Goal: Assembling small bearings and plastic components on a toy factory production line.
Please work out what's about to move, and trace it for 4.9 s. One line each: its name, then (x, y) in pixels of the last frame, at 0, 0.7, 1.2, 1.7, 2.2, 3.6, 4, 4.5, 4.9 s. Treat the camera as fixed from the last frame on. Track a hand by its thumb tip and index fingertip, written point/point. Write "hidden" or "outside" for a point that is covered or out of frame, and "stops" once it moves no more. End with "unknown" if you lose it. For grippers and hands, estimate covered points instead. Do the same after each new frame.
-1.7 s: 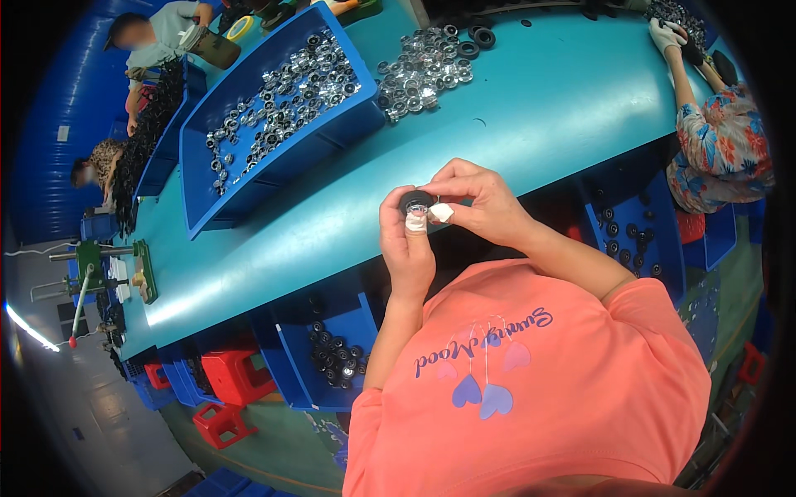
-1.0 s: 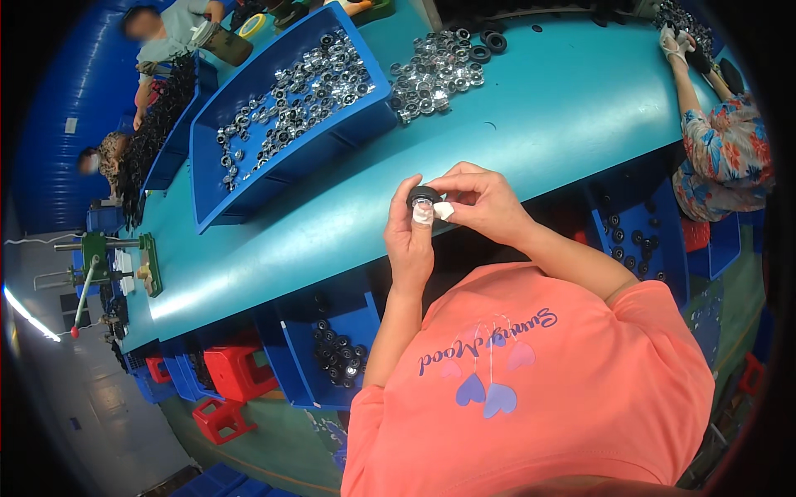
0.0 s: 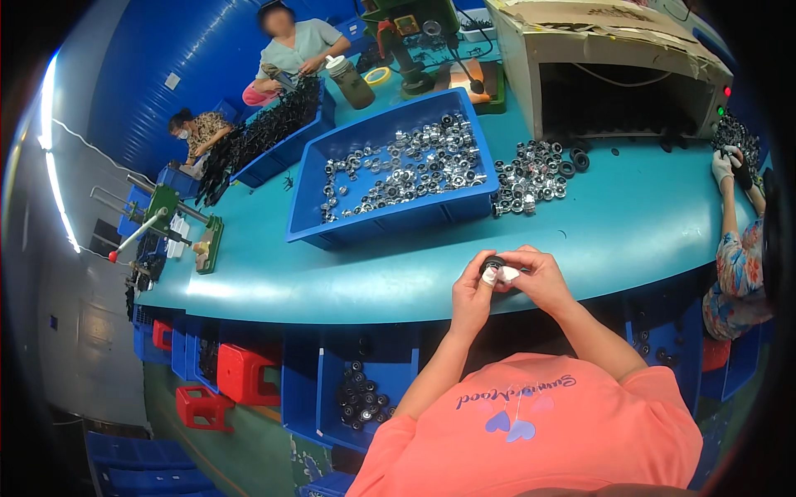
left hand: (493, 271)/(494, 253) (502, 280)/(494, 249) (497, 287)/(501, 256) (502, 279)/(488, 247) (504, 287)/(493, 255) (457, 270)/(491, 261) (471, 273)/(483, 262) (488, 280)/(485, 261) (486, 281)/(483, 262)
right hand: (505, 276)/(497, 259) (503, 270)/(498, 260) (503, 272)/(501, 261) (504, 255)/(489, 264) (499, 274)/(492, 264) (495, 281)/(485, 256) (494, 280)/(490, 265) (499, 285)/(493, 266) (498, 287)/(490, 270)

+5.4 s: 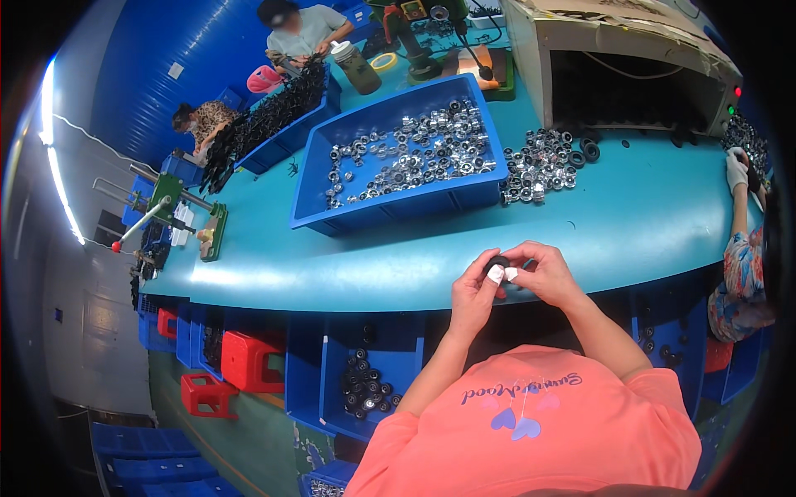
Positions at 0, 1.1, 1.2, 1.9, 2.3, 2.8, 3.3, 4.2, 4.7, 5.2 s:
black rubber tire: (590, 150) (590, 150) (590, 150) (594, 148) (563, 201) (503, 272) (503, 269) (520, 274) stops
chrome wheel hub: hidden hidden hidden hidden hidden hidden (565, 192) (536, 268) (532, 265) (527, 276)
left hand: (499, 272)/(496, 251) (508, 272)/(491, 236) (508, 272)/(491, 236) (347, 361)/(330, 345) (506, 272)/(506, 252) (479, 260)/(506, 250) (479, 259)/(506, 247) (515, 280)/(517, 259) (503, 275)/(514, 257) (510, 280)/(516, 259)
right hand: (508, 274)/(504, 262) (511, 263)/(500, 245) (512, 264)/(499, 245) (597, 161)/(600, 139) (559, 222)/(563, 189) (557, 204)/(551, 179) (564, 199)/(559, 184) (539, 278)/(532, 259) (538, 277)/(530, 257) (534, 287)/(529, 272)

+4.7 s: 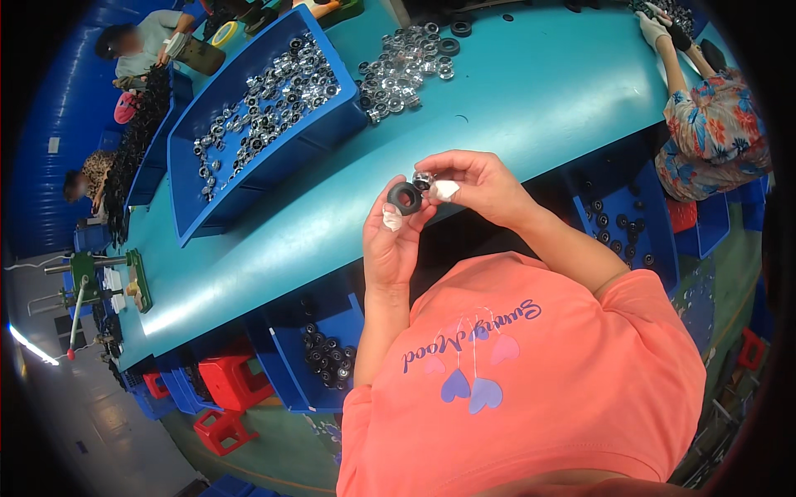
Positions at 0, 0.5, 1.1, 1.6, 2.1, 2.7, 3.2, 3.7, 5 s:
chrome wheel hub: (423, 181) (420, 197) (415, 203) (407, 207) (404, 199) (411, 195) (415, 195) (406, 195) (405, 196)
left hand: (392, 206)/(402, 179) (403, 208)/(405, 179) (416, 203)/(412, 180) (411, 205)/(405, 188) (403, 200)/(396, 175) (419, 207)/(400, 175) stops
right hand: (434, 193)/(417, 173) (435, 206)/(420, 192) (433, 212)/(415, 198) (427, 210)/(409, 201) (421, 202)/(402, 184) (425, 194)/(409, 183) (414, 197)/(410, 192) (419, 187)/(405, 174) (422, 183)/(407, 183)

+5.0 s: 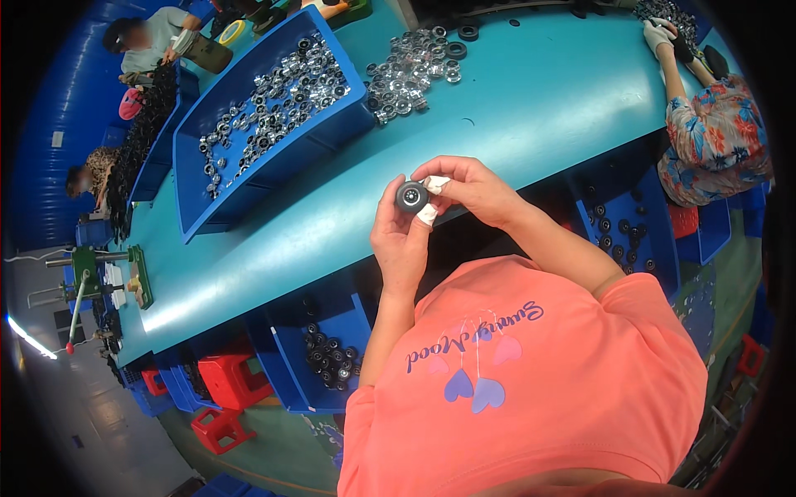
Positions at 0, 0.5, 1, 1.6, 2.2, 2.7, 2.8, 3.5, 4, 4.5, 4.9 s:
black rubber tire: (412, 198) (406, 218) hidden hidden hidden hidden hidden hidden hidden hidden hidden
chrome wheel hub: (412, 196) (407, 218) hidden hidden hidden hidden hidden hidden hidden hidden hidden
chrome wheel hub: hidden hidden hidden hidden hidden hidden hidden hidden (436, 79) (445, 121) (441, 116)
left hand: (430, 206)/(404, 179) (414, 226)/(394, 204) (317, 318)/(297, 300) (440, 164)/(443, 147) (436, 156)/(439, 142) (393, 111)/(408, 93) (380, 121)/(402, 105) (381, 121)/(405, 105) (424, 129)/(400, 102) (435, 134)/(411, 114) (367, 124)/(414, 111)
right hand: (428, 183)/(413, 183) (416, 203)/(408, 203) (455, 33)/(448, 28) (463, 27)/(452, 17) (455, 34)/(444, 20) (424, 127)/(396, 94) (434, 73)/(412, 53) (438, 43)/(436, 36) (443, 79)/(429, 73) (460, 119)/(439, 112) (449, 118)/(434, 108)

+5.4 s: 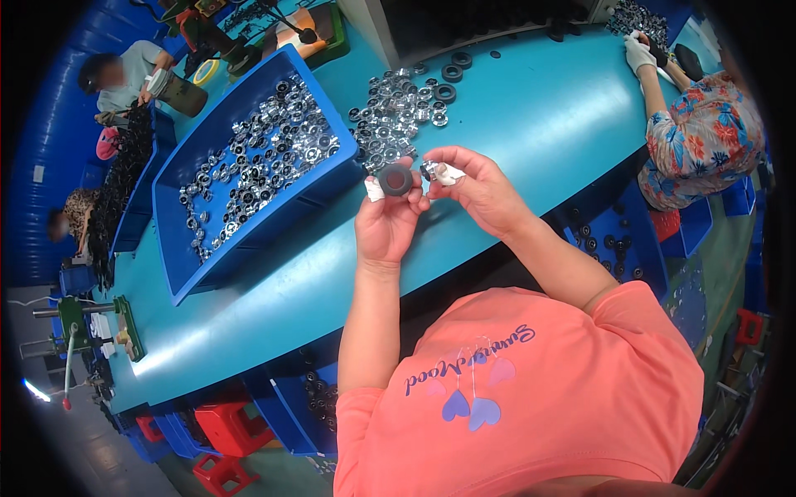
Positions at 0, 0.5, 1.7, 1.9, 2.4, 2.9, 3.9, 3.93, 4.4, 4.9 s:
black rubber tire: (396, 180) (409, 179) (408, 176) (409, 176) (400, 181) (402, 180) (419, 176) stops
chrome wheel hub: (429, 170) (424, 173) (409, 180) (411, 180) (400, 183) (402, 183) (420, 178) stops
left hand: (368, 180)/(405, 160) (395, 184)/(412, 160) (410, 178)/(410, 158) (417, 178)/(413, 158) (401, 176)/(400, 162) (403, 179)/(403, 165) (429, 191)/(411, 158) stops
right hand: (439, 171)/(424, 161) (434, 184)/(424, 166) (425, 185)/(415, 167) (425, 184)/(416, 166) (416, 190)/(406, 174) (420, 189)/(410, 174) (425, 180)/(418, 171) stops

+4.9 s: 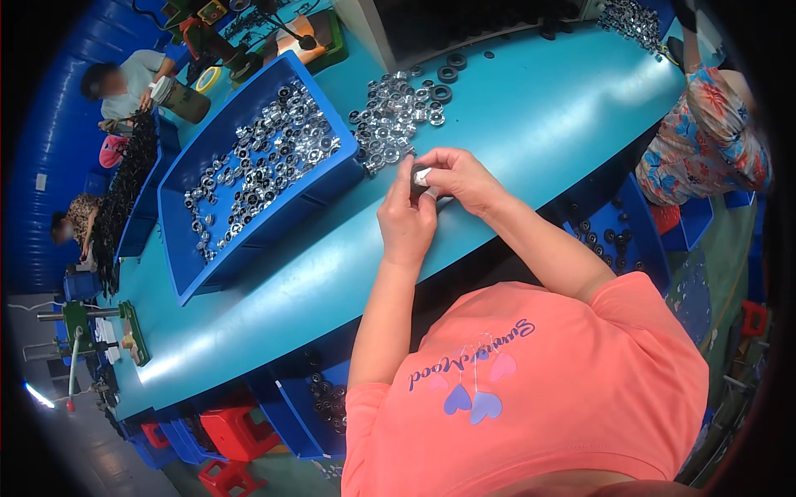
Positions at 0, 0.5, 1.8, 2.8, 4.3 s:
black rubber tire: (419, 176) (412, 174) (302, 359) (437, 241) hidden
chrome wheel hub: (415, 175) (412, 174) (302, 359) (437, 240) hidden
left hand: (427, 189)/(409, 159) (431, 183)/(408, 156) (321, 351)/(296, 340) (450, 245)/(427, 211) (399, 258)/(390, 239)
right hand: (422, 178)/(412, 169) (431, 165)/(415, 164) (462, 106)/(459, 98) (447, 239)/(437, 226) (451, 86)/(450, 65)

